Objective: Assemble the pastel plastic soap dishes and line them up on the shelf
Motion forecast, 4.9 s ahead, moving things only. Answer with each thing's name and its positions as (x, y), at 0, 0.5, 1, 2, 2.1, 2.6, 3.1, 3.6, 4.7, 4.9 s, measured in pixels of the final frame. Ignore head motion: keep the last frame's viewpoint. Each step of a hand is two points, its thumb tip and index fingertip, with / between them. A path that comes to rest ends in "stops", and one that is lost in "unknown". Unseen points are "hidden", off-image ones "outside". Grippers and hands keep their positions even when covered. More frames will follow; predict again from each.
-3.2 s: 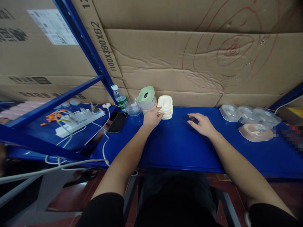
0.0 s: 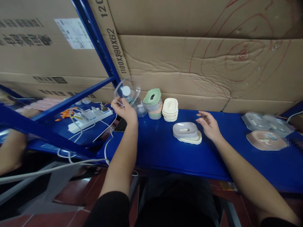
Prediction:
clear plastic lid: (127, 92) (135, 105) (142, 107) stops
grey soap dish body: (185, 130) (185, 130) (185, 129) (158, 88) (154, 87) (154, 93) stops
cream drain tray: (191, 139) (191, 139) (191, 139) (191, 139) (191, 139) (192, 136) (190, 135) (193, 124) (171, 104) (171, 105)
clear plastic lid: (268, 138) (268, 138) (268, 138) (268, 138) (268, 138) (268, 138) (268, 138) (268, 138) (274, 141) (252, 135)
pink soap dish body: (267, 141) (267, 141) (267, 141) (267, 141) (267, 141) (267, 141) (267, 141) (267, 141) (276, 144) (233, 137)
left hand: (124, 99)/(121, 97) (125, 97)/(132, 101) (163, 111)/(162, 109) (157, 104)/(152, 97) (155, 100)/(150, 95) (152, 101)/(149, 98) (152, 102)/(147, 97) (182, 131)/(183, 125) (171, 112)/(169, 109) (172, 112)/(170, 109)
right hand: (199, 119)/(198, 112) (196, 120)/(196, 115) (189, 139)/(186, 122) (191, 128)/(192, 113) (190, 130)/(189, 116) (188, 132)/(187, 119) (194, 147)/(187, 127) (194, 133)/(193, 116) (226, 122)/(237, 116) (212, 124)/(215, 112)

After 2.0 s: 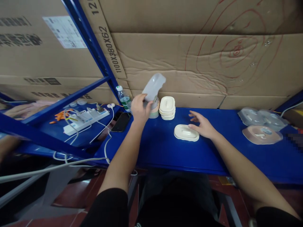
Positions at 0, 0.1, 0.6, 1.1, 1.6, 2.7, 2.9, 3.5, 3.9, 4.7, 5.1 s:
grey soap dish body: (154, 86) (150, 85) (151, 92) (150, 93) stops
cream drain tray: (187, 132) (187, 132) (188, 133) (187, 132) (190, 121) (168, 102) stops
clear plastic lid: (264, 132) (264, 132) (264, 132) (264, 132) (264, 132) (269, 135) (248, 130) (205, 120) (189, 121) (193, 115) (118, 83)
pink soap dish body: (262, 135) (262, 135) (262, 135) (262, 135) (262, 135) (270, 138) (229, 133) (203, 124) (188, 125) stops
left hand: (154, 102)/(148, 95) (151, 99)/(146, 94) (149, 100)/(145, 97) (149, 101)/(144, 96) (180, 129)/(181, 123) (169, 110)/(166, 108) (170, 111)/(167, 107) (171, 112)/(170, 107) (179, 124)/(178, 114) (181, 127)/(180, 120) (123, 99)/(122, 96)
right hand: (188, 126)/(189, 111) (187, 128)/(186, 114) (186, 130)/(184, 117) (191, 144)/(185, 125) (191, 130)/(190, 114) (223, 119)/(234, 112) (209, 121)/(212, 109) (202, 125)/(205, 114) (192, 131)/(190, 115) (208, 111)/(200, 117) (206, 111)/(198, 114)

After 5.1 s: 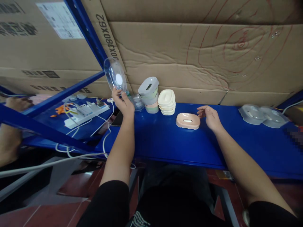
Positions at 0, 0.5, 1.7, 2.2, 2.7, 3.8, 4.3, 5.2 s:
clear plastic lid: (116, 76) (136, 100) stops
pink soap dish body: (188, 121) (188, 121) (183, 121) (187, 116) (170, 88) (147, 84) stops
cream drain tray: hidden hidden hidden (183, 129) (183, 129) (183, 129) (189, 115) (166, 93)
right hand: (205, 107)/(198, 110) (205, 107)/(197, 110) (184, 130)/(183, 115) (191, 119)/(190, 110) (198, 110)/(195, 103) (188, 139)/(182, 122) (194, 120)/(194, 108) unknown

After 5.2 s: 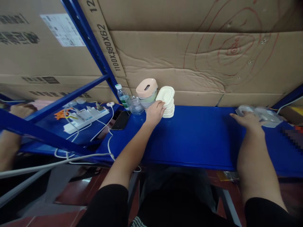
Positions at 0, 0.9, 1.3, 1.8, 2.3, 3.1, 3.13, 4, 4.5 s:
clear plastic lid: hidden (193, 120) (187, 121) (188, 122) (178, 112) (133, 103) (132, 102) (136, 101) (136, 101)
grey soap dish body: hidden (192, 123) (187, 125) (187, 126) (187, 125) (187, 126) (187, 126) (186, 124) (194, 117)
left hand: (165, 108)/(164, 103) (170, 112)/(169, 104) (180, 129)/(179, 112) (180, 123)/(181, 117) (162, 110)/(165, 103) (118, 95)/(119, 94) (116, 96)/(118, 95) (180, 132)/(180, 116) (181, 126)/(182, 114)

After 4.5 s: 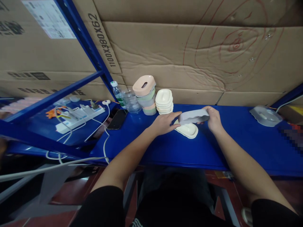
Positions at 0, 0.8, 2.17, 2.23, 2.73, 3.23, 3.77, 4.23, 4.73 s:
pink soap dish body: (144, 85) (144, 85) (144, 85) (144, 85) (144, 85) (144, 85) (141, 88) (140, 89) (139, 90)
grey soap dish body: (194, 117) (136, 76) (141, 80) (141, 80) (140, 81) (141, 81) (144, 82) (146, 83) (142, 78)
cream drain tray: (187, 130) (186, 128) (184, 124) (184, 124) (189, 115) (169, 92) (163, 95) stops
left hand: (180, 125)/(182, 113) (139, 90)/(130, 87) (143, 92)/(125, 82) (143, 92)/(126, 83) (144, 94)/(127, 84) (146, 95)/(129, 83) (149, 93)/(130, 79) stops
right hand: (207, 108)/(201, 113) (192, 141)/(186, 122) (193, 131)/(192, 129) (193, 131)/(192, 129) (194, 123)/(194, 121) (171, 104)/(172, 102) (165, 105)/(167, 98) (154, 106)/(148, 94) (144, 98)/(145, 87)

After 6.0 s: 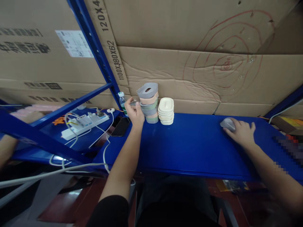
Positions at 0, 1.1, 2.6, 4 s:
clear plastic lid: (230, 123) (178, 123) (155, 137) (155, 137)
grey soap dish body: (229, 126) (179, 135) (180, 128) (182, 126)
left hand: (137, 102)/(132, 98) (174, 124)/(173, 115) (174, 137)/(176, 120) (165, 133)/(167, 134)
right hand: (224, 128)/(228, 120) (187, 126)/(181, 123) (183, 137)/(183, 119) (187, 125)/(189, 122)

